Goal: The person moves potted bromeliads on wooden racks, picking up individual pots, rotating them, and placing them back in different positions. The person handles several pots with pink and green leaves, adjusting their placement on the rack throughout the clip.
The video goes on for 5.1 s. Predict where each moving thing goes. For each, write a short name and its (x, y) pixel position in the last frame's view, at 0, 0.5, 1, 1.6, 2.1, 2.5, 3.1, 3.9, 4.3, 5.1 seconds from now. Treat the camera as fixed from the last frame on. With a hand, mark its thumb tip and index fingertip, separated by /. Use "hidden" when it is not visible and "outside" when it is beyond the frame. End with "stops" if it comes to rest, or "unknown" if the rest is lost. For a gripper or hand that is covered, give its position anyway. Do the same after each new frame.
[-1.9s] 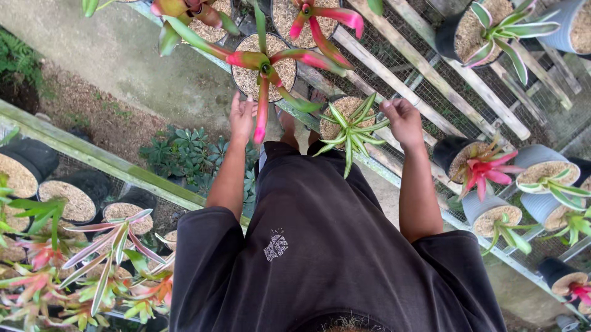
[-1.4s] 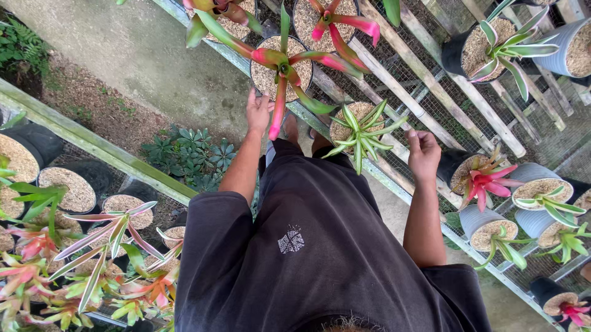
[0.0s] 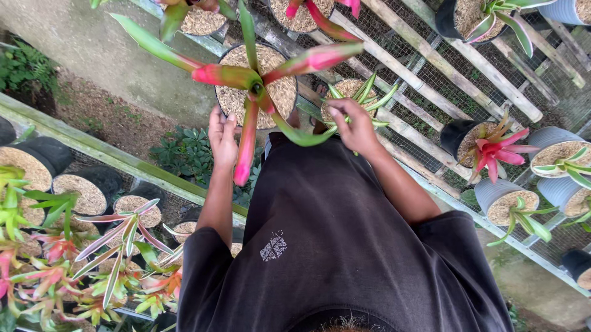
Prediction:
potted bromeliad with long green pink-tipped leaves: (256, 86) (332, 87) outside outside outside outside outside outside outside outside
left hand: (232, 115)/(225, 101) (292, 106)/(290, 83) (321, 91)/(321, 69) (302, 110)/(302, 99) (297, 108)/(297, 98) (341, 67)/(342, 56) outside outside outside outside
right hand: (331, 111)/(330, 103) (365, 114)/(357, 114) (415, 31)/(409, 27) outside outside outside outside outside outside outside

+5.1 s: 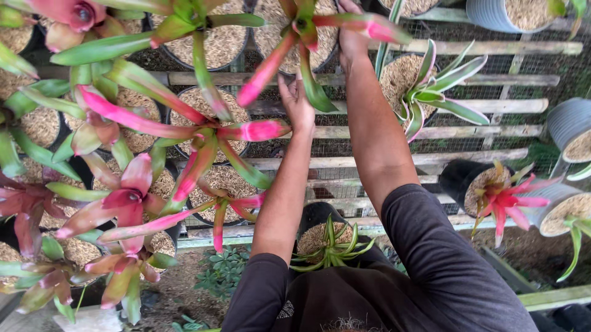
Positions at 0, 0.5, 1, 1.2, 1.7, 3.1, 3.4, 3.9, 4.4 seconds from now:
left hand: (295, 63)/(272, 61) (286, 69)/(261, 65) (286, 71)/(262, 68) (288, 69)/(265, 66) (287, 68)/(267, 66) (209, 54)/(199, 69) (208, 54)/(199, 68) (239, 54)/(227, 51) (260, 62)/(249, 55)
right hand: outside (318, 53)/(319, 17) (316, 51)/(314, 22) (316, 53)/(315, 28) (327, 40)/(329, 20) (324, 59)/(321, 38) (325, 62)/(324, 36) (321, 54)/(320, 26) (329, 85)/(329, 58)

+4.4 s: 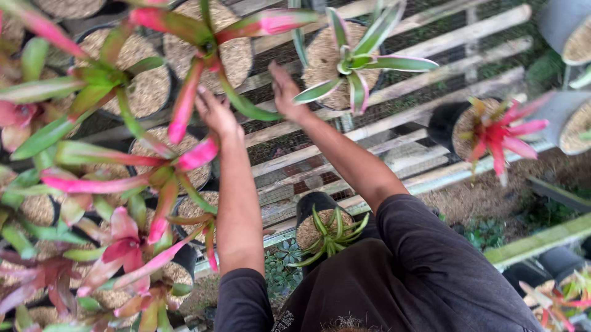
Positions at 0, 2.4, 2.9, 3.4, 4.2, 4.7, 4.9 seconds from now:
left hand: (190, 77)/(184, 73) (200, 78)/(185, 78) (210, 80)/(194, 77) (260, 96)/(253, 88) (261, 112)/(255, 102) (276, 185)/(268, 171) (272, 221)/(265, 206)

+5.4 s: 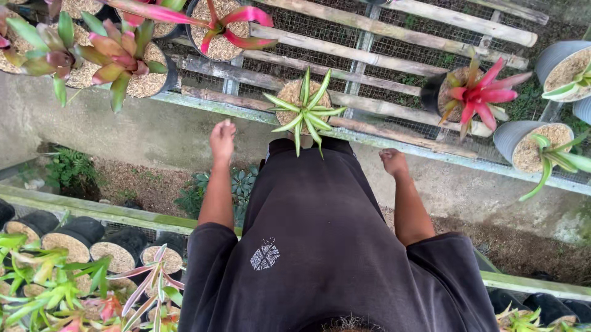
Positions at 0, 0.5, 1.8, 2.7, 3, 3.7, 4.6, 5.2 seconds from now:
left hand: (229, 116)/(232, 116) (241, 135)/(241, 146) (460, 234)/(465, 232) outside outside (564, 226)/(557, 215) outside outside
right hand: (376, 147)/(380, 147) (380, 187)/(384, 188) (405, 238)/(402, 236) (492, 254)/(487, 254) (540, 253)/(538, 251) outside outside outside

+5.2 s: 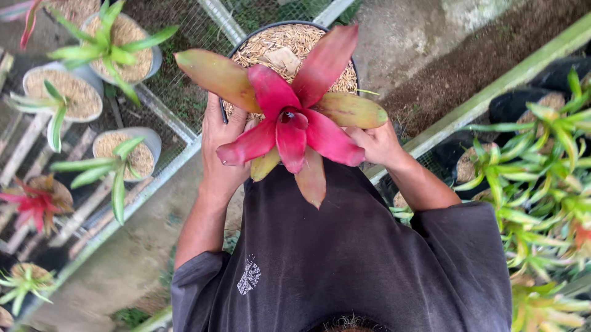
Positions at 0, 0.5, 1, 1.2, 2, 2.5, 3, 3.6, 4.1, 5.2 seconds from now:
potted bromeliad with broad crimson and olive leaves: (291, 92) (202, 116) (131, 200) (126, 223) (138, 277) (131, 299) (117, 317) (110, 316) (66, 310) (44, 272)
left hand: (259, 122)/(249, 84) (162, 166)/(106, 172) (165, 234)/(158, 227) (166, 246)/(164, 237) (165, 269)/(176, 271) (156, 283)/(166, 289) (145, 307)/(151, 313) (129, 313)/(142, 311) (92, 309)/(98, 308) (68, 280)/(66, 278)
right hand: (349, 127)/(337, 110) (256, 117)/(251, 116) (158, 177)/(165, 175) (136, 199)/(149, 194) (116, 260)/(125, 254) (105, 288)/(115, 278) (79, 270)/(82, 259) (65, 295)/(66, 284) (45, 297)/(47, 289) (56, 299)/(60, 291)

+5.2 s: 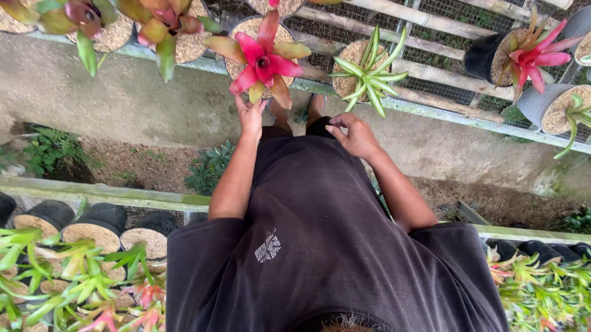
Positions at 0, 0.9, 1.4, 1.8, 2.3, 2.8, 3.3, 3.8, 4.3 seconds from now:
small potted bromeliad with narrow red-pink leaves: (275, 4) (275, 4) (275, 4) (275, 4) (275, 4) (275, 4) (275, 4) (275, 4) outside
left hand: (261, 95)/(235, 83) (258, 97)/(241, 80) (259, 95)/(236, 83) (260, 93)/(240, 80) (245, 91)/(234, 83) (237, 105)/(236, 101) (233, 101)/(232, 95) (230, 98)/(221, 88) (236, 99)/(223, 88)
right hand: (328, 130)/(333, 124) (305, 128)/(308, 122) (307, 125)/(312, 119) (305, 127)/(309, 120) (306, 120)/(310, 114) (321, 124)/(334, 130) (347, 120)/(349, 119) (314, 21)/(315, 16) (301, 3)/outside

